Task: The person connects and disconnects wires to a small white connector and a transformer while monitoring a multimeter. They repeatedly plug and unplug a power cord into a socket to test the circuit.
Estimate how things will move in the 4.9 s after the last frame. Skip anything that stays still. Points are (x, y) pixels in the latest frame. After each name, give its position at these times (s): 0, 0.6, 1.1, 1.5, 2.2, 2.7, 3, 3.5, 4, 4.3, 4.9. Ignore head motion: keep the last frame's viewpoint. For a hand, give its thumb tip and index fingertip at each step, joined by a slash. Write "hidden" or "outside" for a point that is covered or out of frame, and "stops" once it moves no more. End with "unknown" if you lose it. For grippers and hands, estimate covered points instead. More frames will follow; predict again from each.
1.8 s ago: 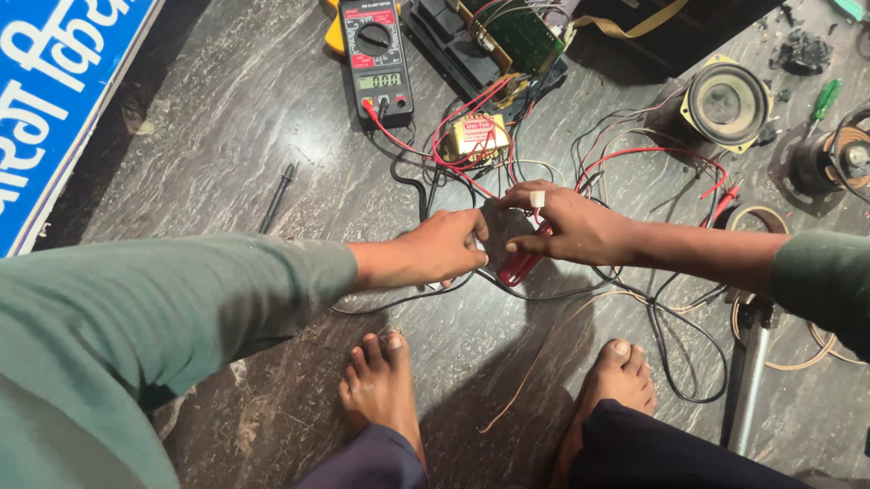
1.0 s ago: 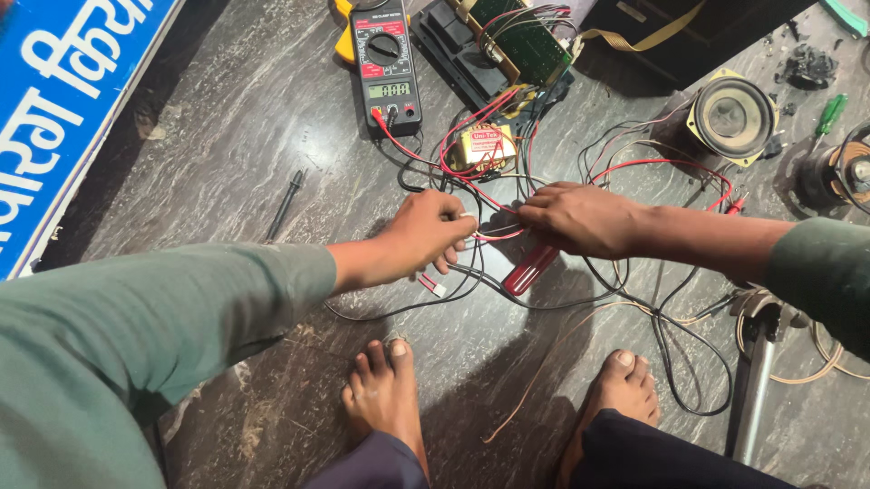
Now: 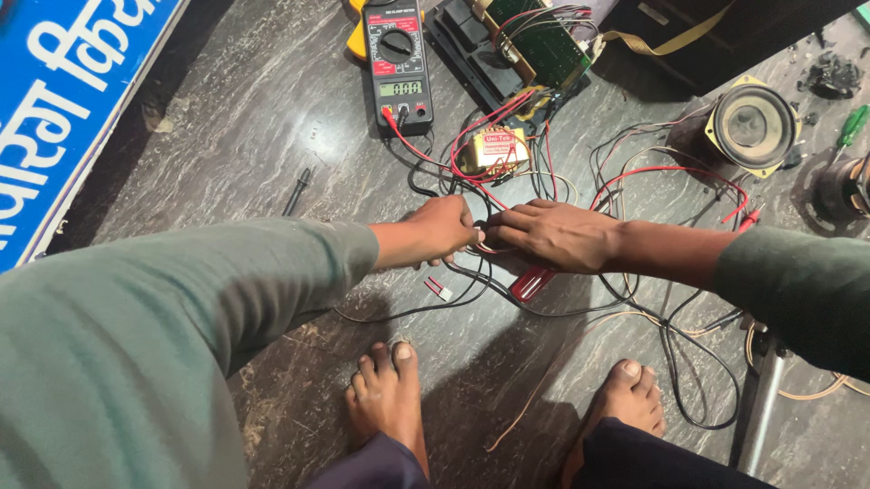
black test probe: (296, 193) (296, 193) (296, 193) (296, 193) (296, 193) (280, 194) (322, 213) (315, 123) (306, 14) (311, 18) (316, 18)
small white connector with wires: (480, 235) (498, 218) (522, 210) (540, 202) stops
left hand: (480, 237)/(463, 240) (472, 204)/(462, 231) (480, 209)/(469, 235) (494, 221)/(479, 242) (419, 274)/(383, 251) (293, 239)/(272, 220) (303, 244)/(304, 235) (311, 60)/(295, 62) (321, 40)/(311, 55) (330, 49)/(320, 57) (338, 42)/(328, 58)
right hand: (519, 251)/(486, 229) (514, 258)/(520, 239) (518, 254)/(527, 230) (544, 257)/(538, 192) (600, 176)/(597, 127) (466, 366)/(413, 326) (436, 324)/(406, 295) (373, 25)/(392, 28) (369, 21)/(393, 31) (368, 26)/(398, 35) (367, 34)/(377, 19)

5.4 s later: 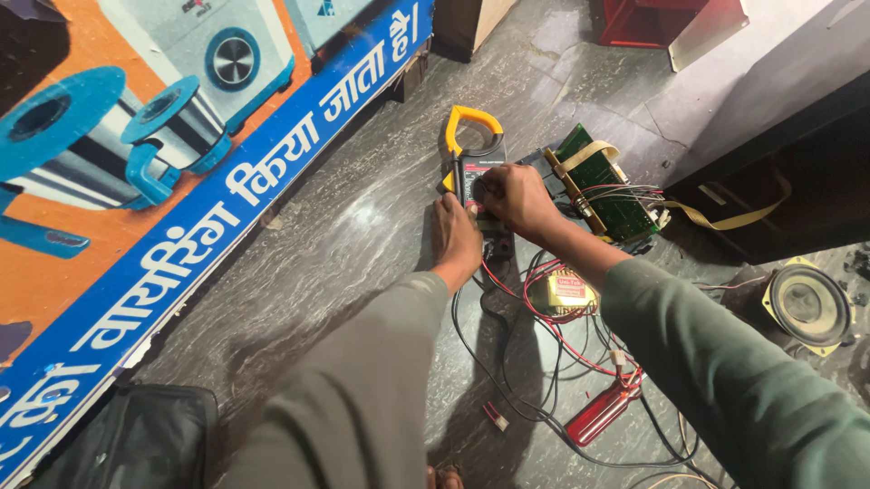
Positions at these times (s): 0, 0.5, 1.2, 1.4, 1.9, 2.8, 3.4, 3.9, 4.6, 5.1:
black test probe: (457, 182) (460, 184) (469, 182) (529, 227) (848, 472) (769, 374) (747, 347) (812, 384) outside outside
red test lead: outside outside outside outside outside (803, 353) (840, 420) outside outside outside
left hand: (476, 203)/(457, 199) (479, 203)/(459, 195) (469, 201)/(462, 187) (544, 230)/(539, 253) outside outside outside outside outside outside/(869, 429)
right hand: (485, 198)/(491, 186) (486, 206)/(481, 188) (568, 185)/(560, 161) (582, 257)/(571, 211) (787, 441)/(817, 455) (780, 379)/(762, 338) (747, 359)/(763, 355) (821, 386)/(804, 396) outside outside

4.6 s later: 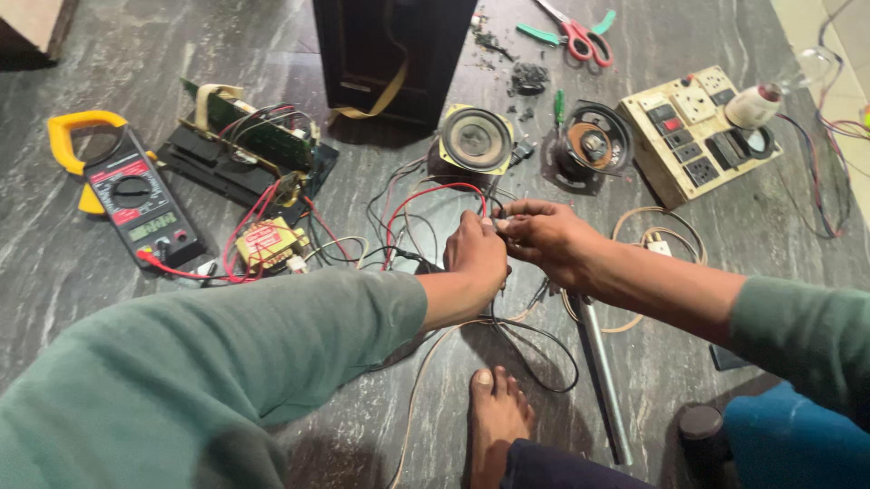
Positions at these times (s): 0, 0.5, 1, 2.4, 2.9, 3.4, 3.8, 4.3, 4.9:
black test probe: (498, 212) (505, 186) hidden (586, 169) (468, 217) stops
red test lead: (469, 189) (478, 190) (463, 178) (547, 202) (503, 198) (498, 118) (501, 122) (501, 153) (480, 129)
black power plug with cord: (522, 151) (522, 151) (525, 147) (732, 147) (752, 128) hidden hidden hidden hidden
left hand: (488, 224)/(488, 237) (517, 219)/(495, 217) (534, 175)/(505, 166) (558, 173)/(557, 183) (554, 93)/(548, 78) (459, 94)/(456, 99) (487, 66)/(484, 75) (531, 66)/(533, 83) (465, 194)/(466, 193)
right hand: (506, 227)/(502, 215) (516, 199)/(523, 192) (553, 177)/(523, 135) (754, 114)/(747, 102) (760, 106)/(759, 94) (519, 343)/(520, 335) (510, 358)/(514, 350) (502, 369)/(509, 364) (493, 372)/(504, 368)

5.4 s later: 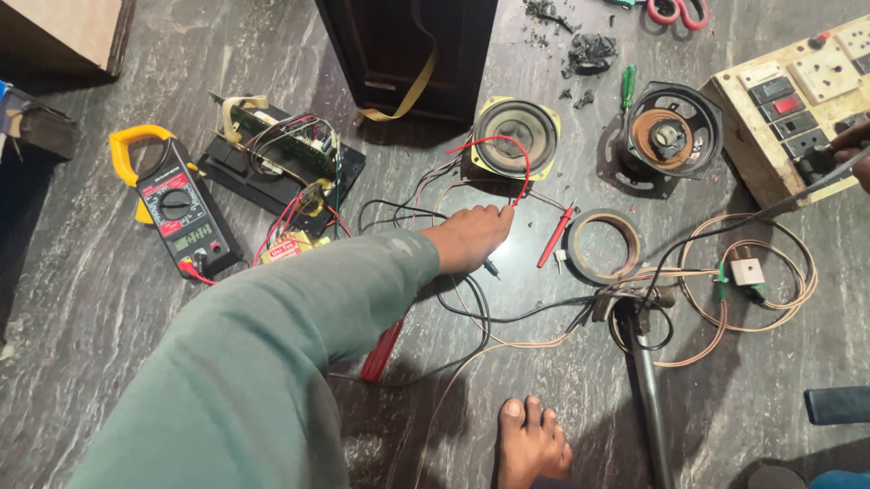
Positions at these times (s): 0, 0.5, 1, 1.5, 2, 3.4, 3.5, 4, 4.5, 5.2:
black test probe: (489, 266) (530, 253) (577, 237) (587, 217) (596, 213) (544, 224) (527, 225) (467, 259) (402, 295) (326, 356)
red test lead: (508, 140) (543, 207) (566, 212) (570, 183) (580, 185) (530, 183) (515, 183) (476, 198) (390, 199) (374, 313)
black power plug with cord: (818, 162) (836, 152) (840, 154) (861, 159) (868, 159) (824, 175) (824, 175) (824, 175) hidden hidden
left hand: (476, 243)/(495, 223) (511, 252)/(519, 243) (554, 251)/(562, 244) (570, 228)/(568, 215) (576, 225)/(574, 214) (537, 228)/(538, 212) (524, 232)/(522, 212) (475, 252)/(487, 240) (392, 266)/(412, 260) (349, 413)/(375, 407)
right hand: (518, 415)/(530, 405) (755, 143)/(751, 139) (833, 130)/(837, 108) outside outside outside (866, 139)/outside (474, 271)/(464, 258) (447, 255)/(437, 256) (370, 326)/(378, 326)

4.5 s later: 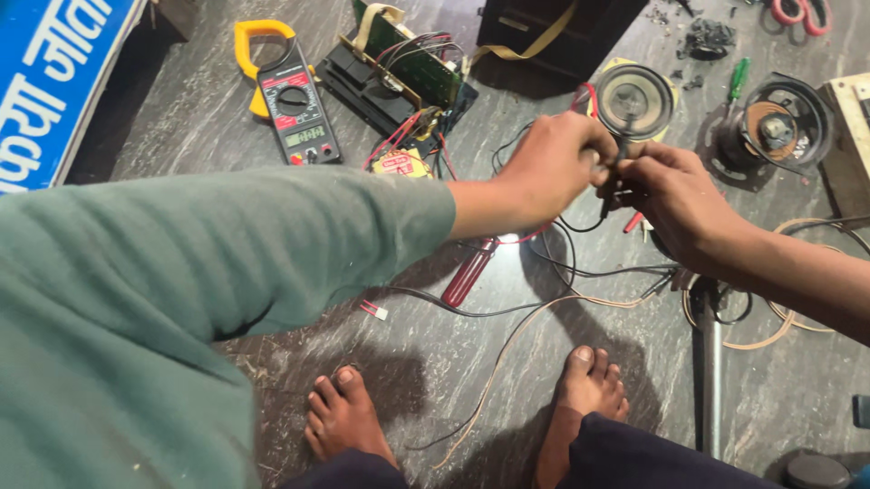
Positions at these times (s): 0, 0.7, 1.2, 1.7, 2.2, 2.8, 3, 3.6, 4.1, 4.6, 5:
black test probe: (614, 174) (602, 186) (563, 260) (558, 269) (552, 184) (471, 178) (467, 183) (487, 156) (477, 168) (459, 160) (452, 162)
red test lead: (587, 98) (564, 195) (508, 239) (492, 235) (414, 224) (385, 199) (389, 197) (383, 204) (384, 185) (383, 181) (386, 176)
left hand: (592, 153)/(610, 153) (532, 278)/(551, 281) (501, 260)/(528, 265) (485, 238)/(501, 256) (399, 240)/(402, 259) (368, 202)/(364, 219) (371, 200)/(369, 219) (365, 207)/(367, 211) (366, 186)/(366, 192) (362, 183)/(364, 189) (370, 172)/(371, 177)
right hand: (625, 163)/(610, 165) (569, 202)/(567, 207) (536, 292)/(526, 291) (533, 301)/(528, 303) (546, 189)/(533, 196) (481, 185)/(487, 177) (476, 189)/(481, 174) (498, 173)/(479, 167) (453, 189)/(474, 167) (466, 157)/(463, 163) (461, 153)/(459, 166)

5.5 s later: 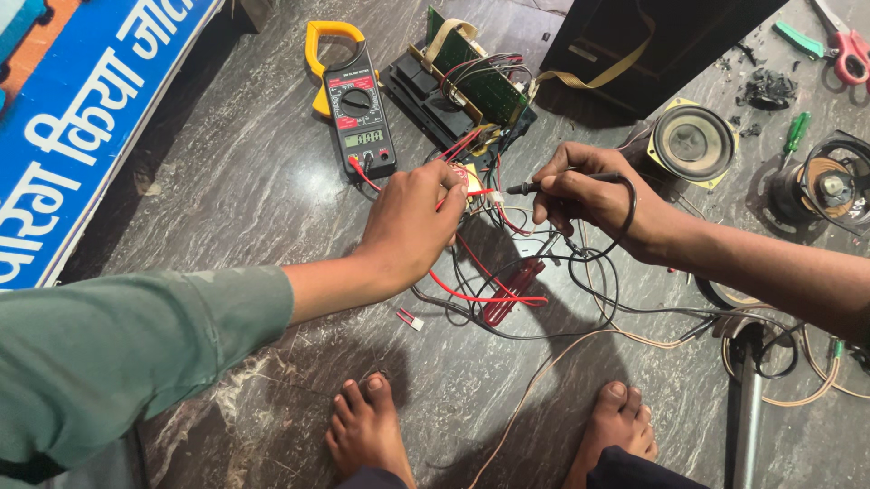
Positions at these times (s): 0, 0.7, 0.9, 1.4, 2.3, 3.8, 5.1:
black test probe: (541, 186) (537, 190) (538, 194) (531, 204) (523, 208) (525, 217) (519, 227)
red test lead: (476, 193) (474, 202) (475, 203) (472, 209) (468, 214) (469, 225) (467, 240)
left hand: (464, 185)/(459, 190) (461, 191)/(452, 195) (461, 193)/(453, 198) (459, 197)/(449, 206) (455, 204)/(444, 215) (457, 215)/(448, 228) (456, 231)/(445, 248)
right hand: (551, 179)/(545, 192) (551, 180)/(545, 194) (551, 184)/(545, 197) (543, 193)/(537, 207) (533, 198)/(529, 212) (532, 202)/(529, 220) (526, 218)/(525, 231)

